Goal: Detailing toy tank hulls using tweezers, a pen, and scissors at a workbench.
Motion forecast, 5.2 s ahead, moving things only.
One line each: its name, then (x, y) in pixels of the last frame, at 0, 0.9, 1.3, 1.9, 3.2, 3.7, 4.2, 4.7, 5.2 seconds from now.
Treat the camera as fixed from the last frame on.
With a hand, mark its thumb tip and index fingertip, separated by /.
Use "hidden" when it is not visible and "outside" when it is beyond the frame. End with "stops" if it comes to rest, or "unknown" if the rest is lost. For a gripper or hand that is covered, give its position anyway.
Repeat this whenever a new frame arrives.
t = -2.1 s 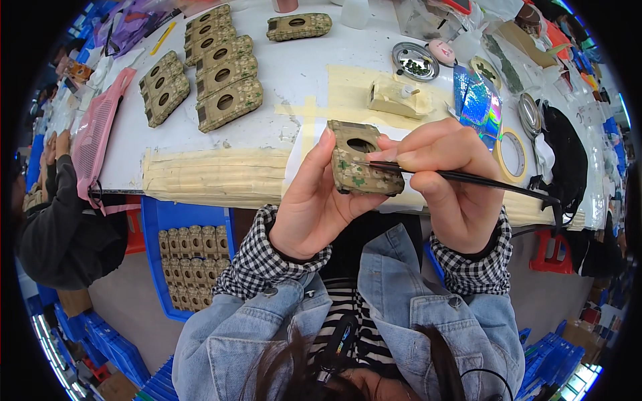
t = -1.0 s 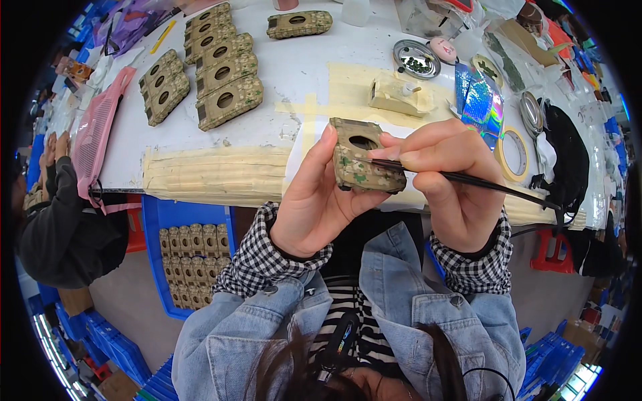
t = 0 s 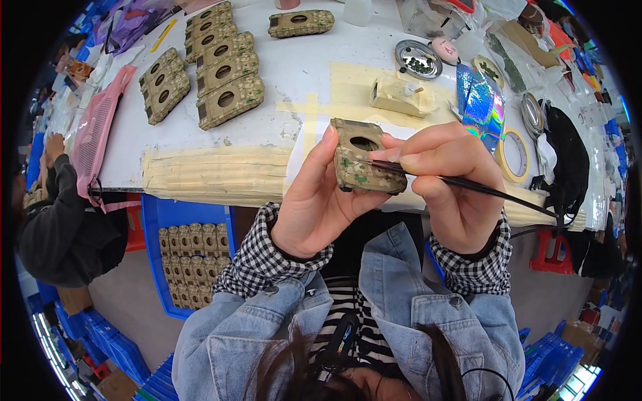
black tweezers: (461, 182) (461, 181) (461, 180) (460, 178) (463, 176) (462, 176) (460, 174) (461, 173) (492, 143)

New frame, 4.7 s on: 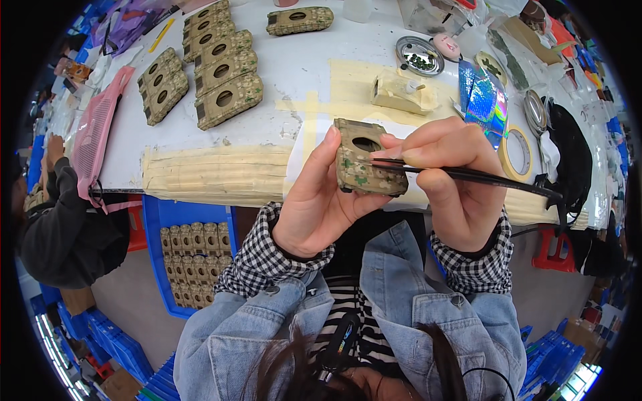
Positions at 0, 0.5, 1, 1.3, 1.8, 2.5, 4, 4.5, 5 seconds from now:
camouflage toy tank hull: (369, 158) (366, 155) (363, 152) (365, 152) (368, 151) (367, 152) (342, 157) stops
black tweezers: (465, 174) (497, 143) (453, 116) (480, 127) (471, 147) stops
thin wooden glue applicator stick: (420, 87) (420, 87) (419, 86) (439, 80) (423, 134) (425, 130) (423, 87) stops
left hand: (321, 129)/(380, 129) (314, 128)/(378, 128) (313, 126)/(377, 127) (315, 125)/(379, 127) (315, 125)/(379, 129) (314, 126)/(379, 130) (287, 125)/(365, 128) (288, 123)/(365, 128) (292, 126)/(362, 127)
right hand: (410, 178)/(412, 156) (480, 115)/(471, 104) (427, 92)/(433, 81) (450, 86)/(456, 80) (433, 126)/(429, 120) (442, 117)/(433, 115) (445, 143)/(439, 146) (444, 144)/(439, 147) (450, 141)/(443, 145)

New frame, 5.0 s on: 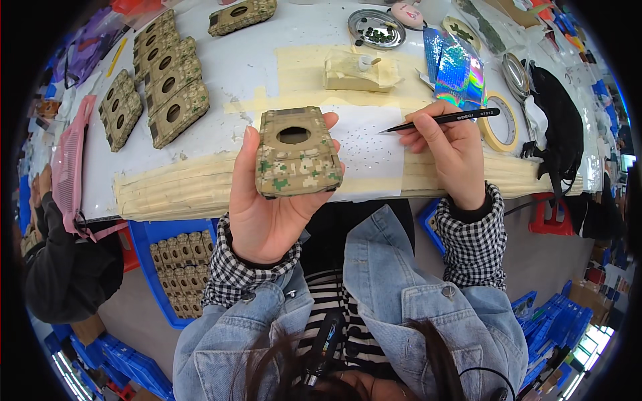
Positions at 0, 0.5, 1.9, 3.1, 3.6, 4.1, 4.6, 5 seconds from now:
camouflage toy tank hull: (297, 152) (307, 147) stops
black tweezers: (440, 119) (453, 131) (433, 135) hidden (431, 133) stops
left hand: (234, 132)/(315, 116) (245, 129)/(313, 112) stops
right hand: (418, 116)/(411, 122) (416, 129)/(398, 124) (374, 143)/(365, 132) unknown

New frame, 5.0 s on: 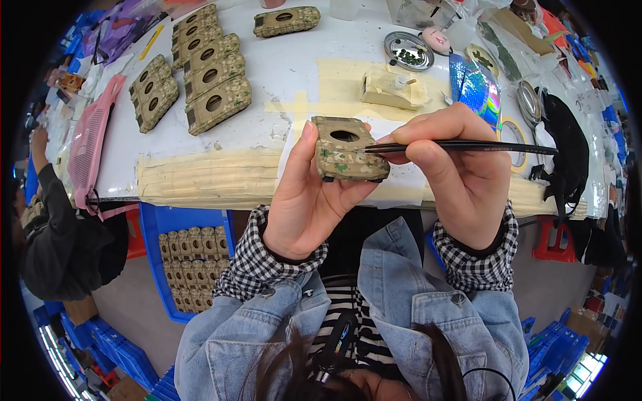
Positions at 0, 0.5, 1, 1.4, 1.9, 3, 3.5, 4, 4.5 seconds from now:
camouflage toy tank hull: (349, 149) (346, 148) (342, 146) (343, 147) (343, 150) (349, 150) (337, 147) (326, 151) (333, 154)
black tweezers: (460, 145) (502, 127) (445, 112) (436, 105) (488, 131) (452, 138) (455, 99) (469, 162) (469, 171)
thin wooden glue applicator stick: (410, 81) (410, 81) (411, 80) (402, 78) (432, 84) (402, 128) (419, 58) (401, 77) (401, 77)
left hand: (295, 126)/(354, 124) (292, 125)/(357, 120) (291, 125)/(356, 121) (291, 127)/(356, 122) (292, 126)/(358, 122) (294, 127)/(359, 125) (283, 126)/(353, 121) (274, 128)/(345, 120) (285, 127)/(358, 125)
right hand: (414, 149)/(404, 138) (480, 115)/(456, 97) (417, 88)/(424, 76) (409, 83)/(418, 77) (442, 87)/(448, 78) (414, 115)/(406, 112) (427, 64)/(435, 62) (449, 143)/(455, 118) (451, 163)/(437, 162)

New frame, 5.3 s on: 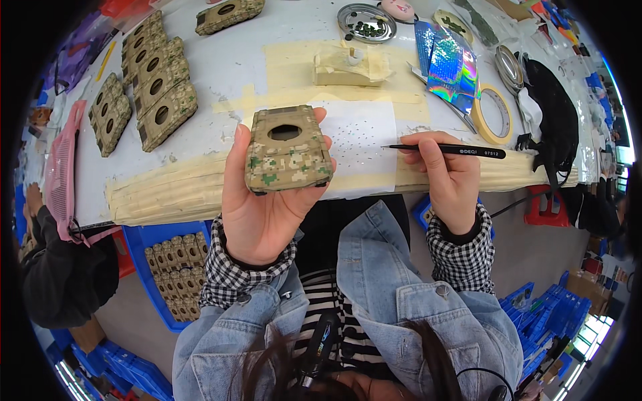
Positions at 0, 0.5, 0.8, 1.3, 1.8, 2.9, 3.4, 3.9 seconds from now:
camouflage toy tank hull: (288, 149) (288, 149) (289, 148) (288, 147) (287, 147) (291, 147) (299, 148) (302, 147)
black tweezers: (444, 148) (444, 148) (446, 148) (445, 147) (445, 147) (462, 137) (457, 126) (448, 122)
right hand: (423, 141)/(408, 141) (424, 140)/(407, 140) (426, 139)/(408, 139) (426, 139)/(408, 139) (426, 139)/(408, 139) (441, 128)/(417, 128) (418, 137)/(372, 133) (393, 137)/(358, 136)

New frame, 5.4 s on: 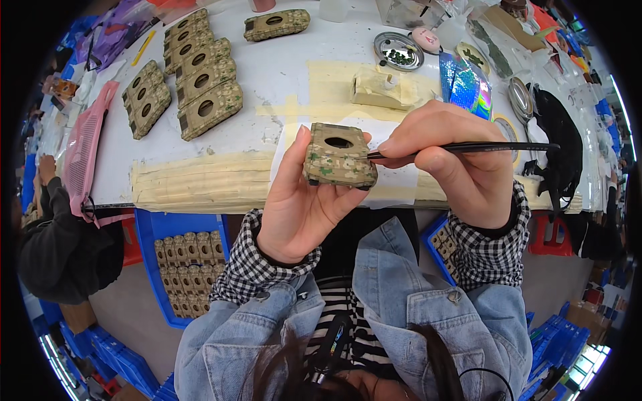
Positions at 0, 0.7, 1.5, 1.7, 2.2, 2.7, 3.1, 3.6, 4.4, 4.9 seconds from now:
black tweezers: (463, 147) (466, 153) (464, 153) (464, 152) (464, 151) (486, 128) (436, 102) (464, 105) (438, 121) (473, 99)
thin wooden glue applicator stick: (388, 77) (388, 77) (388, 77) (388, 77) (388, 77) (388, 77) (393, 77) (411, 70) (388, 121) (429, 78)

